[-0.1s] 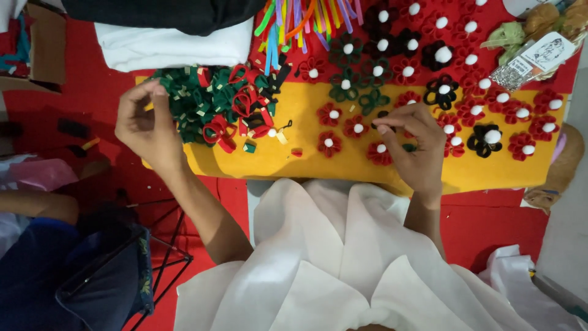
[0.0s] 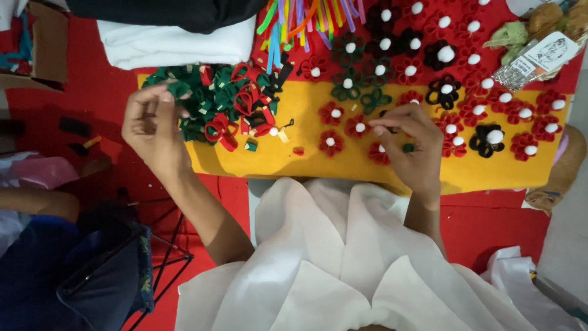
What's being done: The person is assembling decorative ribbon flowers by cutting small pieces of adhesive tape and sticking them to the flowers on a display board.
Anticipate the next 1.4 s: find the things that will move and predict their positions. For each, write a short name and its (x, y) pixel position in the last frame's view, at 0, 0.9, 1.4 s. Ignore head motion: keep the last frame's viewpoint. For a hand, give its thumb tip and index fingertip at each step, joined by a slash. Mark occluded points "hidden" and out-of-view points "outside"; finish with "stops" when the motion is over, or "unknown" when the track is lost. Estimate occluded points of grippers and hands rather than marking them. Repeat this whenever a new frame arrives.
small green ribbon loop: (178, 89) (308, 135) (328, 138)
left hand: (166, 93)/(162, 92) (299, 144)/(309, 143) (312, 139)/(314, 126)
right hand: (376, 123)/(371, 122) (311, 146)/(315, 128) (331, 145)/(334, 132)

